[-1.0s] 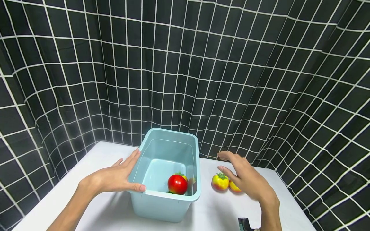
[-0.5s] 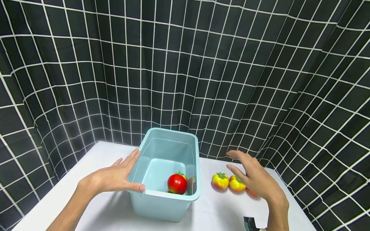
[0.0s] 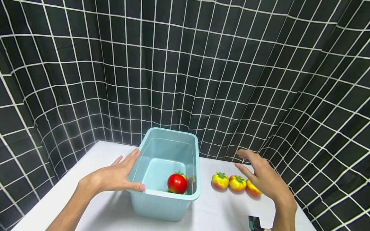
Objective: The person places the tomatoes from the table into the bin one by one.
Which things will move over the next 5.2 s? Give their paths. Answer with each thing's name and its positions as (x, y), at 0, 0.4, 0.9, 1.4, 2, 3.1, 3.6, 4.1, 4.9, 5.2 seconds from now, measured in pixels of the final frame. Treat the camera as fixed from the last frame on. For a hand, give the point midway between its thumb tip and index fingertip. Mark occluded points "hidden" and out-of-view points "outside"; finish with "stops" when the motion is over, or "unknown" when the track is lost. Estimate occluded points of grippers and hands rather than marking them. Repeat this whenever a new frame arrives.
yellow-red tomato: (253, 189) (253, 189) (253, 189) (253, 189) (253, 189) hidden hidden (255, 182) (251, 160) (244, 153)
right hand: (239, 160) (245, 160) (250, 162) (257, 163) (261, 166) unknown

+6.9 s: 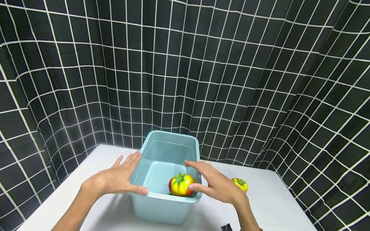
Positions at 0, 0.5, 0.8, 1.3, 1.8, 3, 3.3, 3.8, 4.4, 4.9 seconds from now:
right hand: (190, 173) (197, 168) (200, 166) (211, 161) (229, 158) (244, 160) (244, 161) (244, 162) (244, 171) (244, 178)

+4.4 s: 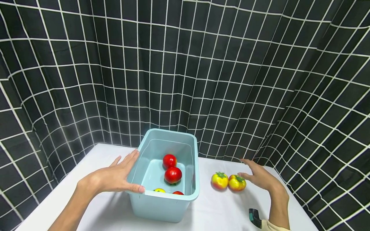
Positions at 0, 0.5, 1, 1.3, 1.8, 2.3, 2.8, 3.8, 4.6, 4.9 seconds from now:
yellow-red tomato: (237, 183) (237, 183) (237, 183) (237, 183) (237, 183) (237, 183) (238, 181) (237, 165) (232, 162) (227, 162)
right hand: (242, 168) (242, 175) (242, 179) (243, 182) (242, 184) (242, 183) (243, 182) (237, 164) (233, 164) (229, 165)

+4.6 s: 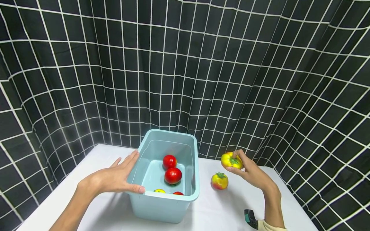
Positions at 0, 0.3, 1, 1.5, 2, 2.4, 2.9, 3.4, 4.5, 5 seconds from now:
yellow-red tomato: (232, 162) (227, 162) (215, 162) (213, 163) (212, 163) (211, 164) (208, 165) (198, 165) (154, 176) (154, 176)
right hand: (233, 165) (228, 165) (217, 166) (214, 168) (214, 168) (213, 169) (211, 168) (205, 166) (188, 164) (200, 161)

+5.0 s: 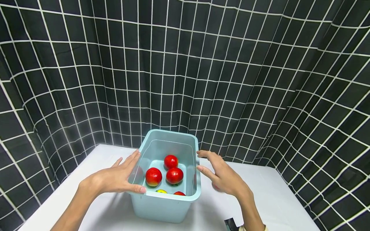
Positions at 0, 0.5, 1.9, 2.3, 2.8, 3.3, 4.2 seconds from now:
right hand: (201, 161) (211, 160) (229, 161) (230, 162) (230, 165) (229, 170) (227, 176)

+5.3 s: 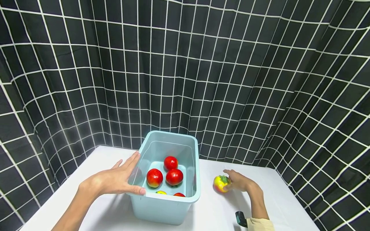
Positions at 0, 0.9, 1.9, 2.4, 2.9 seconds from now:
yellow-red tomato: (221, 184) (224, 179) (215, 158) (191, 161) (175, 178)
right hand: (227, 182) (228, 180) (219, 156) (196, 160) (188, 165)

